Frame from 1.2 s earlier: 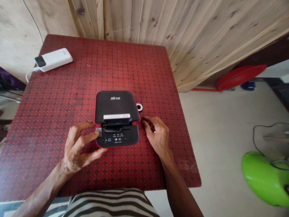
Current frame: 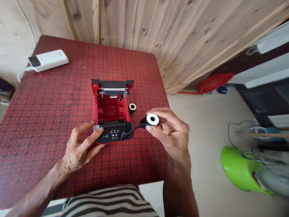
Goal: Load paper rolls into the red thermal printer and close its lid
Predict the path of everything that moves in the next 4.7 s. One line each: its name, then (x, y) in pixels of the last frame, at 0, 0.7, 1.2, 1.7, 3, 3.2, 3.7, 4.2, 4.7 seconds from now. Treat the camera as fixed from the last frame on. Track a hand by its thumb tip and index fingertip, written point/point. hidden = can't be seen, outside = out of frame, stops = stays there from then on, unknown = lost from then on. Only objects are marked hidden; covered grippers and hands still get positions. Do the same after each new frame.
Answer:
black paper roll with white core: (151, 120) (134, 126) stops
black paper roll with white core: (132, 108) (132, 108) (150, 93) (108, 113) (111, 113) stops
left hand: (100, 140)/(101, 129) (102, 139)/(101, 128) (103, 140)/(102, 129) (101, 142)/(101, 129) (104, 109)/(100, 78) (109, 111)/(109, 85) (114, 142)/(114, 119) (108, 141)/(101, 124) (105, 140)/(101, 127)
right hand: (143, 126)/(146, 117) (139, 116)/(137, 107) (143, 101)/(145, 90) (117, 116)/(111, 116) (118, 127)/(114, 131) (124, 129)/(118, 132) (124, 131)/(118, 129) (136, 110)/(133, 110) (136, 110)/(133, 109)

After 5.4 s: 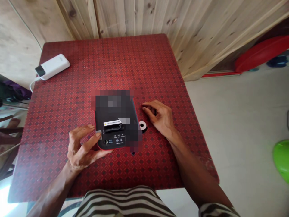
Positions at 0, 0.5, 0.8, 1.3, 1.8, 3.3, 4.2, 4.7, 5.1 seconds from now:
red and black thermal printer with hinged lid: (116, 122) (115, 118) (113, 115) stops
black paper roll with white core: (143, 127) (143, 127) (143, 127) (143, 127) (143, 127) (164, 121) (111, 117) (112, 118) (114, 117)
black paper roll with white core: (112, 117) (112, 117) (112, 117) (109, 114) (153, 96) (137, 100) stops
left hand: (108, 143)/(103, 134) (109, 145)/(100, 134) (112, 146)/(100, 131) (112, 144)/(102, 128) (113, 144)/(101, 127) (110, 143)/(105, 129) (110, 147)/(99, 129) (109, 146)/(100, 128) (110, 150)/(100, 127)
right hand: (144, 108)/(141, 107) (146, 107)/(143, 107) (116, 116)/(112, 115) (112, 113)/(110, 113) (146, 106)/(149, 94) (156, 131)/(157, 116) (113, 116)/(112, 119) (113, 113)/(111, 117) (113, 137)/(114, 134)

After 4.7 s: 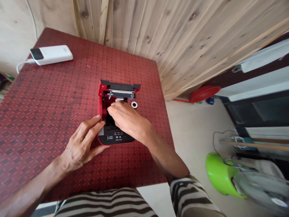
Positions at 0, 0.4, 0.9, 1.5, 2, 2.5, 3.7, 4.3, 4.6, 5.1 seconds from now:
black paper roll with white core: (111, 116) (114, 116) (114, 116) hidden hidden hidden (110, 115) (153, 128) (136, 128) (136, 128)
left hand: (106, 142)/(105, 122) (108, 145)/(105, 122) (121, 110)/(114, 74) (115, 142)/(118, 121) (106, 145)/(104, 128) (104, 141)/(105, 130) (104, 143)/(106, 130) (103, 141)/(106, 129) (104, 140)/(107, 129) (104, 139)/(109, 129)
right hand: (114, 112)/(110, 116) (115, 133)/(114, 131) (124, 130)/(117, 129) (134, 131)/(131, 126) (138, 119)/(134, 124) (136, 119)/(133, 124) (113, 111)/(109, 112) (145, 134)/(147, 125) (134, 134)/(134, 127) (144, 123)/(141, 114)

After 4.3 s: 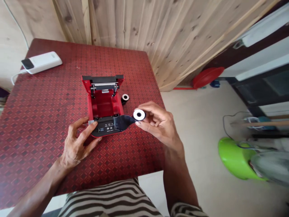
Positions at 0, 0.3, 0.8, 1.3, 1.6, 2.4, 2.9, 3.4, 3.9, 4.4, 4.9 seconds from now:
red and black thermal printer with hinged lid: (105, 107) (105, 107) (105, 107) (105, 107) (105, 107) (105, 107) (105, 109) (107, 111) stops
black paper roll with white core: (139, 115) (128, 120) stops
black paper roll with white core: (125, 98) (125, 98) (125, 98) (137, 90) (106, 107) (106, 107) (106, 107) hidden hidden hidden hidden
left hand: (98, 136)/(95, 123) (99, 135)/(96, 123) (99, 134)/(98, 122) (96, 134)/(95, 123) (95, 135)/(95, 123) (96, 139)/(90, 120) (101, 102)/(99, 78) (109, 135)/(106, 114) (99, 136)/(94, 119) (96, 136)/(92, 123) (98, 136)/(93, 124)
right hand: (134, 123)/(135, 114) (129, 126)/(127, 119) (137, 114)/(134, 106) (133, 99)/(131, 90) (115, 109)/(108, 108) (113, 117)/(99, 118) (115, 117)/(108, 121) (113, 121)/(106, 123) (130, 107)/(127, 108) stops

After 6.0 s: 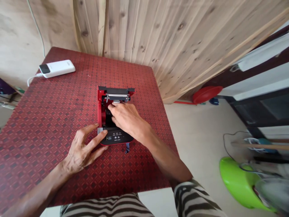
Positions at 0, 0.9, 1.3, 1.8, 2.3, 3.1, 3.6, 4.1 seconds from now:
black paper roll with white core: (135, 130) (135, 130) (135, 130) (147, 125) (110, 118) (113, 117) stops
black paper roll with white core: (110, 115) (139, 110) (136, 112) stops
left hand: (102, 144)/(105, 132) (102, 143)/(105, 131) (102, 142)/(106, 131) (102, 143)/(105, 131) (102, 143)/(106, 131) (103, 146)/(101, 122) (109, 104)/(105, 79) (106, 99)/(104, 78)
right hand: (115, 113)/(110, 112) (133, 114)/(137, 111) (138, 123)/(140, 114) (140, 131)/(140, 122) (116, 116)/(112, 119) (115, 129)/(113, 129) (115, 122)/(112, 128) (117, 129)/(112, 130)

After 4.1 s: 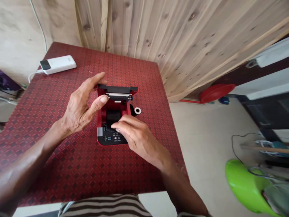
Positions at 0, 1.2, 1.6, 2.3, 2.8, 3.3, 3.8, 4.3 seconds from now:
red and black thermal printer with hinged lid: (114, 116) (115, 118) (115, 119) (116, 122) (117, 123) (117, 122) (116, 116) (116, 116)
left hand: (105, 97)/(104, 74) (114, 149)/(115, 122) (107, 145)/(103, 124) (104, 144)/(103, 130) (105, 144)/(103, 129) (104, 144)/(102, 130) (104, 144)/(101, 130) (102, 143)/(104, 132)
right hand: (117, 129)/(111, 130) (130, 132)/(123, 132) (139, 138)/(133, 130) (135, 138)/(128, 132) (137, 137)/(130, 132) (142, 134)/(137, 128) (122, 122)/(118, 123) (113, 115)/(110, 116)

